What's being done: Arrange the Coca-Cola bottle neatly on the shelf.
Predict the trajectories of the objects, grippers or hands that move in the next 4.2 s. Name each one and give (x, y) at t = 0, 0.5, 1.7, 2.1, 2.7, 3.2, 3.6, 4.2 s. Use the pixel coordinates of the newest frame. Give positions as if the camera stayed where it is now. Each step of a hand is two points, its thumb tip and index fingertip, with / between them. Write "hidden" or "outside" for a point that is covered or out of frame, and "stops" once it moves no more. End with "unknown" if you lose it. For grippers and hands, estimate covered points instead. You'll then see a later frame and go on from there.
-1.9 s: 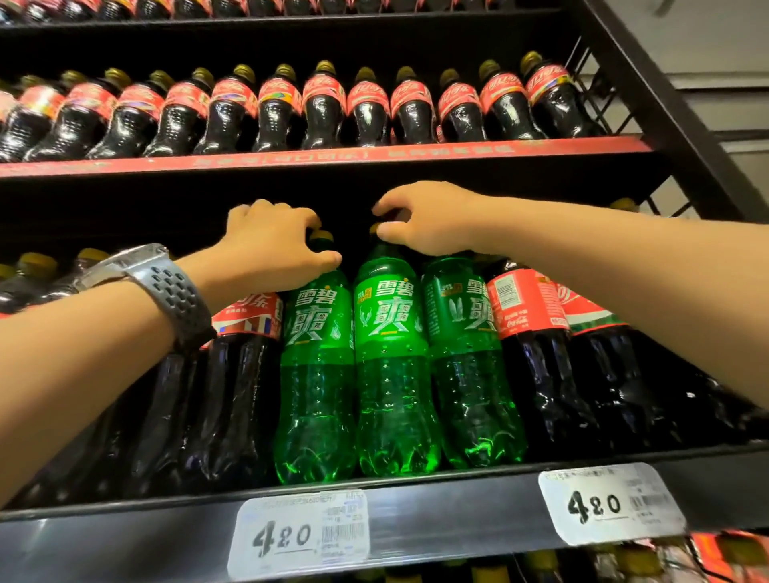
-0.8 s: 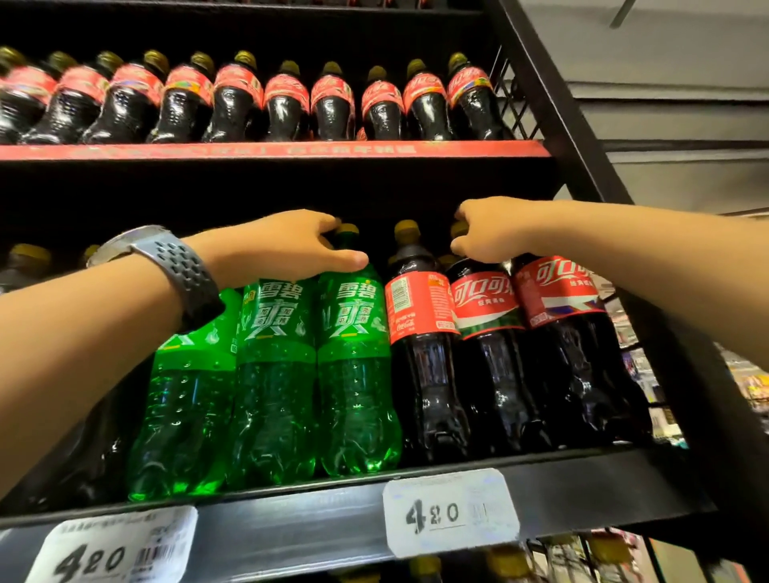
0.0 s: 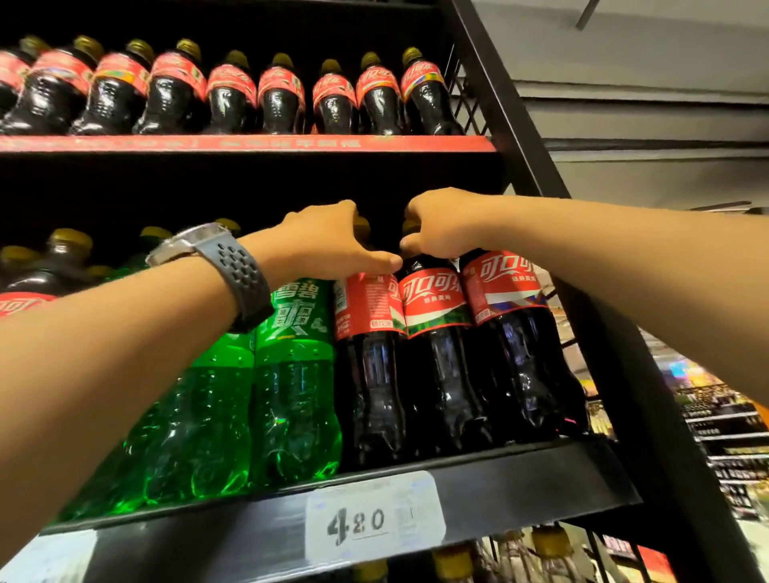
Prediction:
large Coca-Cola bottle: (371, 345) (368, 346) (360, 344) (363, 335) (381, 403) stops
large Coca-Cola bottle: (442, 337) (436, 337) (430, 338) (431, 330) (458, 398) stops
left hand: (403, 259)/(364, 230) (387, 268)/(358, 242) (387, 247)/(358, 213) (394, 257)/(369, 221) outside outside outside outside
right hand: (398, 243)/(411, 224) (394, 244)/(410, 224) (410, 276)/(413, 236) (420, 272)/(421, 230) outside outside outside outside/(496, 582)

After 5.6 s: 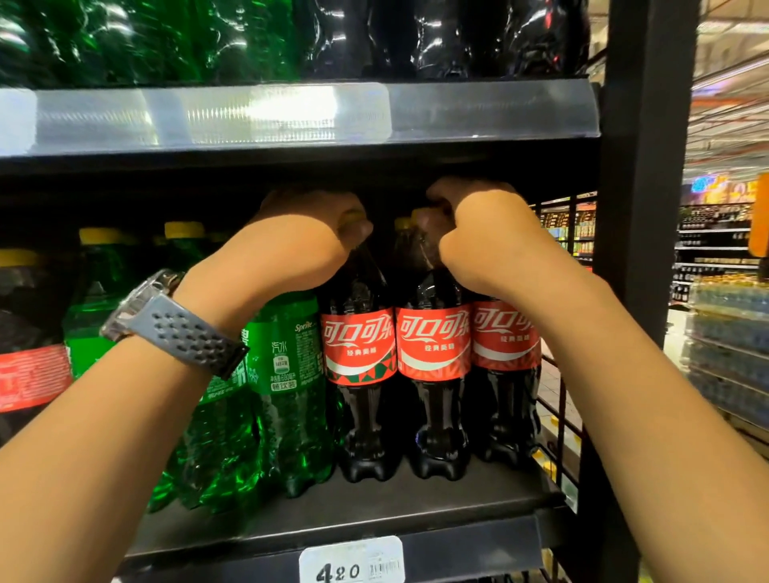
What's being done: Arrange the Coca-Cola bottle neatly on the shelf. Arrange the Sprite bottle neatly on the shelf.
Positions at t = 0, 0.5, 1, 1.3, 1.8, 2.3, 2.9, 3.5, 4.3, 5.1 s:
large Coca-Cola bottle: (506, 343) (506, 342) (509, 343) (488, 321) (442, 271) (442, 271) (442, 271) (442, 271) (442, 271) hidden
large green Sprite bottle: (288, 367) (288, 367) (288, 367) (288, 367) (288, 367) (281, 357) (280, 360) (281, 359) (273, 379) (273, 379)
large green Sprite bottle: (210, 415) (210, 415) (210, 415) (210, 415) (210, 415) (205, 366) (205, 369) (209, 366) (212, 369) (203, 383)
large green Sprite bottle: (102, 325) (102, 325) (102, 325) (102, 325) (102, 325) (102, 325) (102, 325) (102, 325) (121, 375) (114, 379)
small Coca-Cola bottle: (24, 367) (24, 367) (24, 367) (24, 367) (24, 367) (24, 367) (24, 367) (24, 367) (24, 367) outside
left hand: (370, 220)/(366, 222) (464, 260)/(446, 202) (453, 245)/(436, 177) (265, 233)/(258, 169) (174, 254)/(172, 210) (207, 228)/(207, 220) (202, 244)/(220, 220) (213, 240)/(214, 226) (111, 235)/(138, 226) (10, 250)/(18, 253)
right hand: (425, 219)/(428, 191) (501, 237)/(490, 231) (500, 221)/(501, 220) (417, 248)/(400, 233) (224, 216)/(261, 187) (252, 236)/(269, 224) (250, 234)/(258, 224) (247, 234)/(269, 231) (118, 252)/(132, 225) (59, 253)/(116, 245)

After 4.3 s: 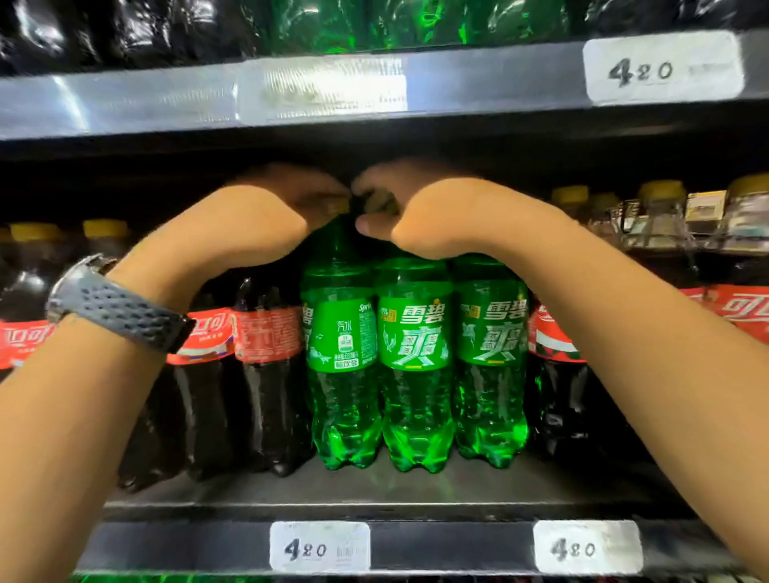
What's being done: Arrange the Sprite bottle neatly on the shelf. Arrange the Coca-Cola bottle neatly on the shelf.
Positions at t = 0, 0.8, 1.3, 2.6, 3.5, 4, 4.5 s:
large green Sprite bottle: (341, 339) (339, 341) (339, 357) stops
small Coca-Cola bottle: (272, 349) (250, 353) (259, 352) (261, 347) (264, 357) stops
small Coca-Cola bottle: (144, 415) (144, 415) (144, 415) (144, 415) (144, 415) (151, 355) (194, 351)
left hand: (338, 206)/(351, 199) (271, 217)/(265, 220) (193, 224)/(226, 207) (207, 237)/(205, 228) (67, 209)/(97, 199) (44, 233)/(50, 226) (50, 245)/(58, 227)
right hand: (351, 222)/(349, 197) (308, 221)/(342, 216) (251, 218)/(231, 183) (222, 239)/(256, 233) (89, 190)/(138, 180) (68, 239)/(126, 233) (71, 243)/(119, 232)

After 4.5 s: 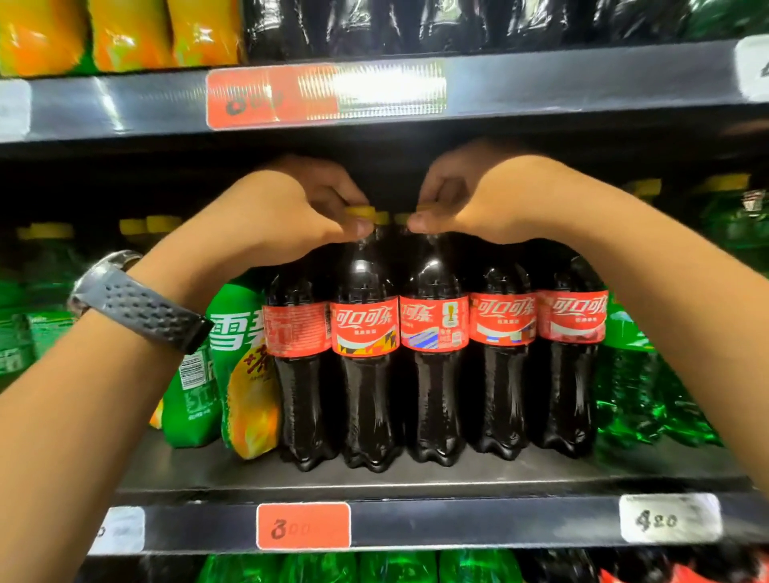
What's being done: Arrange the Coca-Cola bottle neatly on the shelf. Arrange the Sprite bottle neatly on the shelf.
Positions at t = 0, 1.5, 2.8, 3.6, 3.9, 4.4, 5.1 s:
small Coca-Cola bottle: (434, 337) (422, 349) stops
green and yellow Sprite tea bottle: (244, 355) (244, 355) (240, 342) (250, 340) (244, 342) (246, 340) (237, 365)
green and yellow Sprite tea bottle: (190, 385) (190, 385) (172, 337) (170, 346) (172, 345) (184, 343) (174, 348)
left hand: (368, 229)/(368, 211) (299, 224)/(311, 215) (171, 222)/(181, 199) (187, 228)/(194, 230) (181, 222)/(196, 229) (194, 225)/(193, 232) (155, 232)/(159, 217)
right hand: (403, 226)/(421, 216) (329, 228)/(339, 225) (196, 224)/(203, 192) (209, 230)/(232, 225) (199, 224)/(226, 221) (208, 223)/(228, 232) (110, 208)/(143, 221)

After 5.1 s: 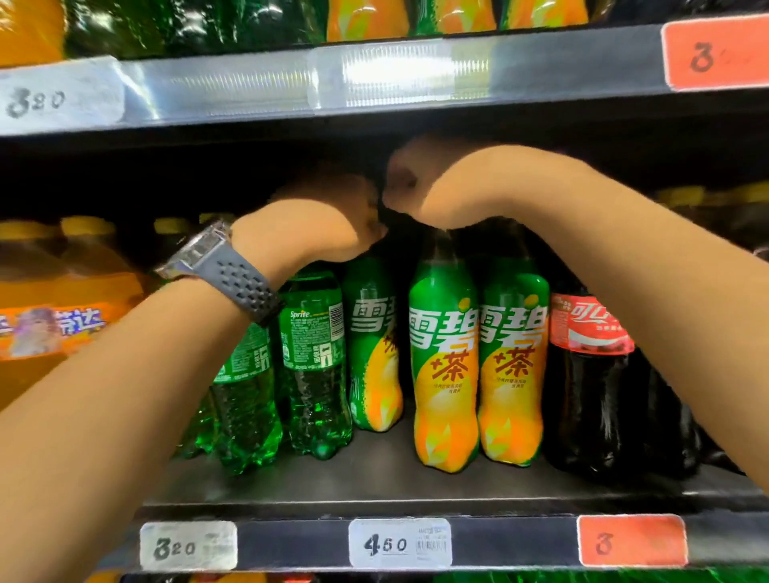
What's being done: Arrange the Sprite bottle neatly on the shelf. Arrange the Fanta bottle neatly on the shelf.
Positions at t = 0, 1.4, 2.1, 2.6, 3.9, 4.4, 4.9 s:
green and yellow Sprite tea bottle: (445, 345) (461, 367) stops
green and yellow Sprite tea bottle: (375, 331) (375, 349) stops
small green Sprite bottle: (315, 343) (315, 343) (331, 335) (335, 336) (369, 360) stops
small green Sprite bottle: (244, 367) (238, 347) (267, 337) (269, 337) (291, 339) (309, 360) (309, 360)
small green Sprite bottle: (196, 427) (196, 427) (196, 427) (196, 427) (212, 340) (245, 361) (245, 361)
orange Fanta bottle: (96, 319) (96, 319) (96, 319) (96, 319) (96, 319) (96, 319) (80, 356)
orange Fanta bottle: (26, 331) (26, 331) (26, 331) (26, 331) (26, 331) (26, 331) outside
left hand: (387, 221)/(375, 206) (258, 205)/(274, 202) (262, 238)/(256, 227) (256, 228)/(259, 218) (199, 233)/(203, 231) (151, 218)/(166, 212) (1, 234)/(38, 209)
right hand: (379, 194)/(395, 208) (292, 216)/(297, 173) (279, 237)/(295, 225) (268, 240)/(300, 229) (213, 234)/(237, 237) (145, 218)/(173, 196) (20, 230)/(48, 223)

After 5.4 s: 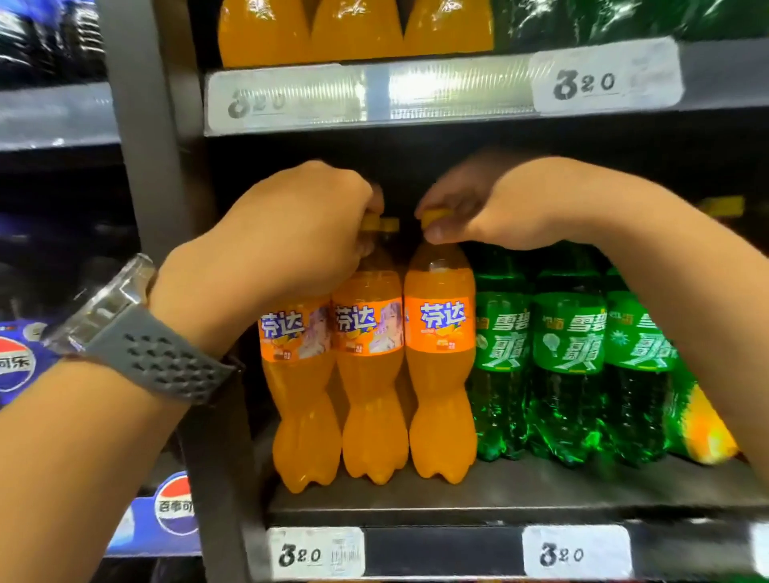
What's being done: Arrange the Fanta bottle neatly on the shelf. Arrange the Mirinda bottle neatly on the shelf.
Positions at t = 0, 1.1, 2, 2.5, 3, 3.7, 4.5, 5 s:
orange Fanta bottle: (440, 346) (441, 408) stops
orange Fanta bottle: (369, 349) (374, 413) stops
left hand: (373, 232)/(384, 206) outside (367, 573)/(340, 554) outside/(350, 582) outside/(497, 552) outside outside outside
right hand: (420, 233)/(413, 222) outside outside/(416, 543) outside/(431, 561) outside/(652, 561) outside outside outside

